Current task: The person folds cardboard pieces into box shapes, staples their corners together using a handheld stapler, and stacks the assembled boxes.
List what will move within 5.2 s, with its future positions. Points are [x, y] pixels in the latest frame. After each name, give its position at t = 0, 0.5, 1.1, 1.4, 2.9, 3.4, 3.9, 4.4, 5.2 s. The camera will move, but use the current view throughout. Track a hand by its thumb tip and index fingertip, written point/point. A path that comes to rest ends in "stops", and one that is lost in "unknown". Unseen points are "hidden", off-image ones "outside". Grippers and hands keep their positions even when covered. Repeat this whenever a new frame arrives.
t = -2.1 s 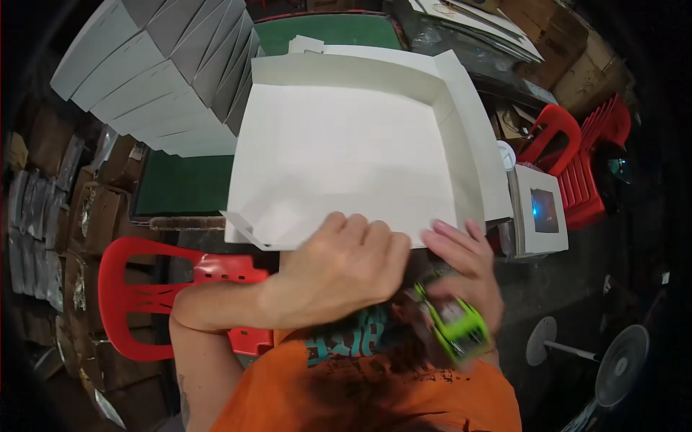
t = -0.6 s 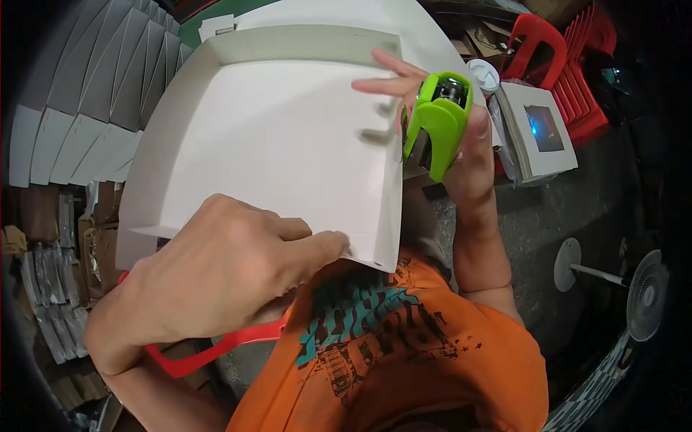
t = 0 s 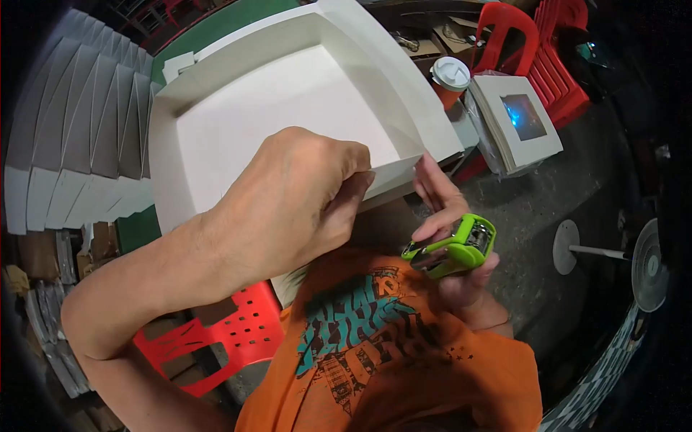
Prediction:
green handheld stapler: [454, 246] [453, 232] [459, 158] [457, 147] [396, 237] [293, 164] [321, 208] [278, 216] [289, 237]
white cardboard box: [283, 135] [279, 132] [286, 137] [289, 137] [282, 155] [242, 152] [245, 142] [241, 142] [233, 126]
left hand: [359, 179]/[353, 183] [360, 175]/[354, 179] [370, 184]/[365, 184] [370, 191]/[368, 189] [201, 293]/[204, 290] [283, 286]/[295, 273] [288, 279]/[299, 262] [290, 276]/[272, 272] [249, 278]/[211, 225]
right hand: [503, 257]/[415, 233] [509, 242]/[419, 216] [483, 204]/[426, 127] [468, 192]/[427, 132] [434, 318]/[361, 196] [280, 198]/[295, 165] [384, 243]/[276, 212] [297, 250]/[267, 226] [322, 306]/[261, 243]

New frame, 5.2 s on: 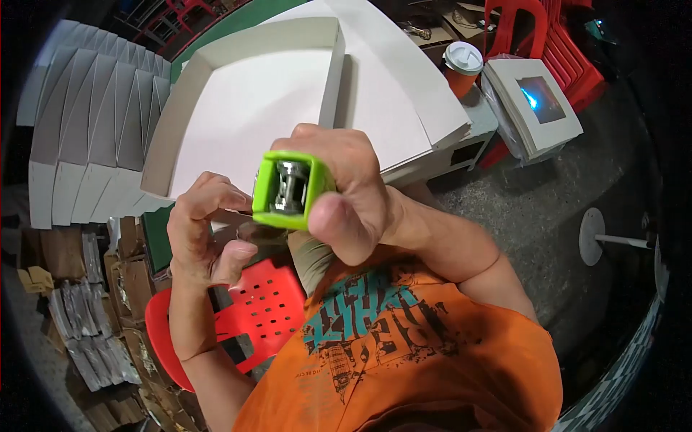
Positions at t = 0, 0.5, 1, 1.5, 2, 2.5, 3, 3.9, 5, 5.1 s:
green handheld stapler: [290, 190] [418, 96] [419, 108] [414, 113] [411, 113] [445, 157] [454, 238] [471, 193] [460, 203] [460, 207]
white cardboard box: [251, 117] [248, 111] [97, 59] hidden hidden [61, 49] [61, 49] [61, 49] hidden hidden
white cardboard box: [384, 92] [384, 92] [384, 92] [384, 92] [384, 92] [384, 92] [384, 92] [308, 108] [279, 122] [282, 118]
left hand: [262, 245]/[228, 197] [299, 128]/[286, 117] unknown
right hand: [312, 243]/[269, 205] [487, 73]/[384, 82] [479, 85]/[390, 92] [479, 90]/[391, 95] [477, 92]/[387, 96] [521, 210]/[408, 145] [433, 205]/[442, 199] [434, 191]/[461, 162] [449, 227]/[425, 191] [446, 232]/[425, 196]

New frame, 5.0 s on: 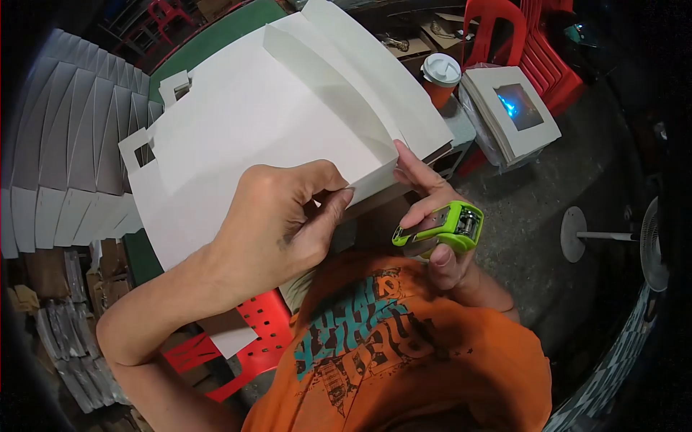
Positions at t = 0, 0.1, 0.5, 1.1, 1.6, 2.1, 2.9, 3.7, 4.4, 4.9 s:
green handheld stapler: [443, 228] [443, 232] [471, 211] [429, 161] [401, 154] [507, 188] [337, 196] [349, 203] [313, 253] [440, 232]
white cardboard box: [259, 151] [262, 147] [262, 141] [255, 155] [247, 154] [260, 175] [248, 184] [255, 151] stops
left hand: [340, 193]/[333, 204] [343, 192]/[337, 201] [348, 183]/[343, 190] [353, 184]/[348, 190] [346, 186]/[350, 187] [245, 374]/[222, 256] [312, 315]/[328, 314] [317, 277]/[308, 276] [311, 290]/[276, 286] [245, 255]/[214, 245]
right hand: [433, 254]/[408, 215] [430, 259]/[407, 220] [540, 257]/[441, 181] [460, 216]/[395, 133] [417, 199]/[376, 131] [580, 252]/[482, 136] [362, 243]/[334, 184] [449, 228]/[317, 217] [337, 308]/[301, 257] [487, 268]/[361, 247]

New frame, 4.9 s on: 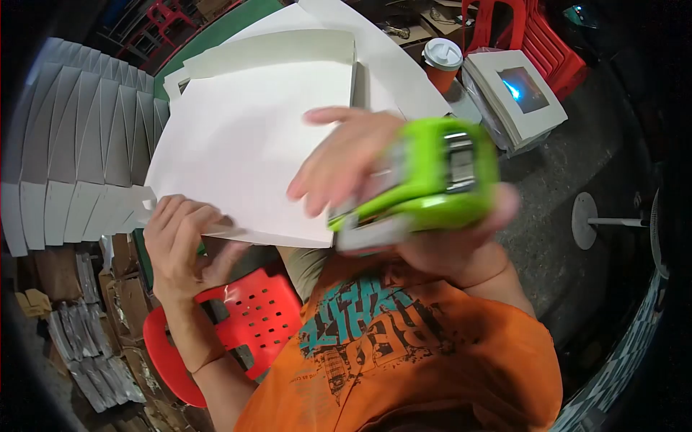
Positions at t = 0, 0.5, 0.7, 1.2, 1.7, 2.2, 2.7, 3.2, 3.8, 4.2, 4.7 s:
green handheld stapler: [427, 181] [388, 272] [451, 218] [399, 205] [373, 169] [442, 192] [441, 196] [479, 120] [419, 102] [403, 102] [405, 114]
white cardboard box: [259, 140] [281, 152] [278, 177] [245, 181] [241, 184] [256, 135] [261, 118] [253, 132] [251, 135] [249, 131] [255, 118]
left hand: [248, 236]/[216, 225] [317, 263]/[307, 245] [275, 336]/[296, 295] [304, 297]/[277, 227] [276, 288]/[291, 268] [324, 198]/[330, 195] [342, 156]/[332, 171] [355, 142]/[347, 154] [352, 154]/[347, 160] [339, 166]/[338, 170] [344, 169]/[339, 164]
right hand: [478, 210]/[352, 208] [358, 247]/[369, 228] [414, 220]/[402, 192] [434, 252]/[361, 188] [425, 206]/[347, 174] [501, 196]/[400, 184] [497, 197]/[403, 196] [571, 174]/[442, 85] [407, 119]/[392, 101] [383, 122]/[379, 97] [385, 151]/[380, 111]

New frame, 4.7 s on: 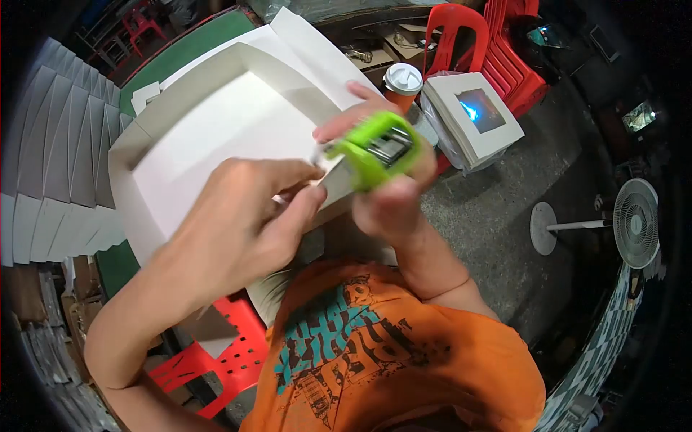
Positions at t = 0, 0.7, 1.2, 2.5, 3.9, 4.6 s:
green handheld stapler: [374, 149] [336, 197] [311, 142] [232, 209] [328, 125] [337, 127]
white cardboard box: [227, 146] [212, 183] [195, 195] [188, 178] [67, 63] hidden
left hand: [312, 198]/[306, 193] [206, 328]/[189, 312] [226, 329]/[234, 317] [254, 279]/[232, 277] unknown
right hand: [358, 186]/[349, 143] [332, 237]/[313, 184] [318, 159]/[300, 146] [242, 219]/[225, 229] [309, 112]/[308, 111] [321, 116]/[320, 105]

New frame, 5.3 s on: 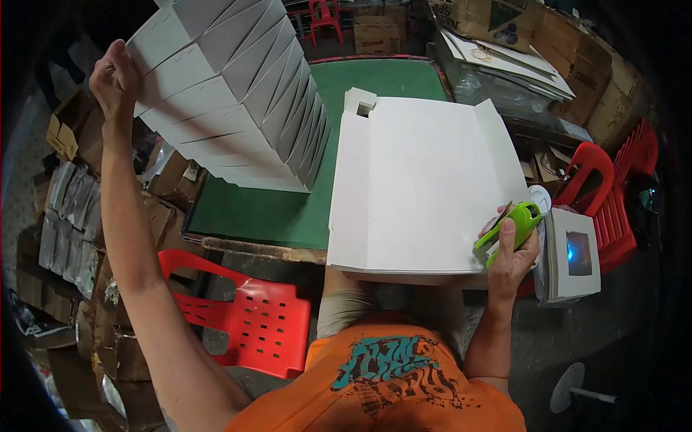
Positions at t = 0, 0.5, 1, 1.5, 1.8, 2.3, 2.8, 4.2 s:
green handheld stapler: [510, 230] [499, 318] [450, 326] [454, 325] [484, 328] [503, 325] [518, 312] [550, 297]
white cardboard box: [189, 22] [219, 14] hidden hidden hidden hidden hidden hidden
white cardboard sheet: [422, 184] [422, 184] [422, 184] [432, 186] [430, 184] [425, 191] [424, 191] [399, 190]
left hand: [121, 42]/[125, 55] [146, 63]/[155, 28] [442, 273]/[461, 213] [441, 267]/[454, 215] [472, 266]/[473, 218] [515, 259]/[512, 226] [491, 256]/[488, 248] [479, 257]/[470, 262]
right hand: [509, 220]/[504, 208] [474, 313]/[494, 290] [448, 311]/[456, 300] [451, 310]/[459, 300] [466, 320]/[486, 306] [484, 321]/[504, 306] [499, 304]/[513, 290] [567, 322]/[554, 270]

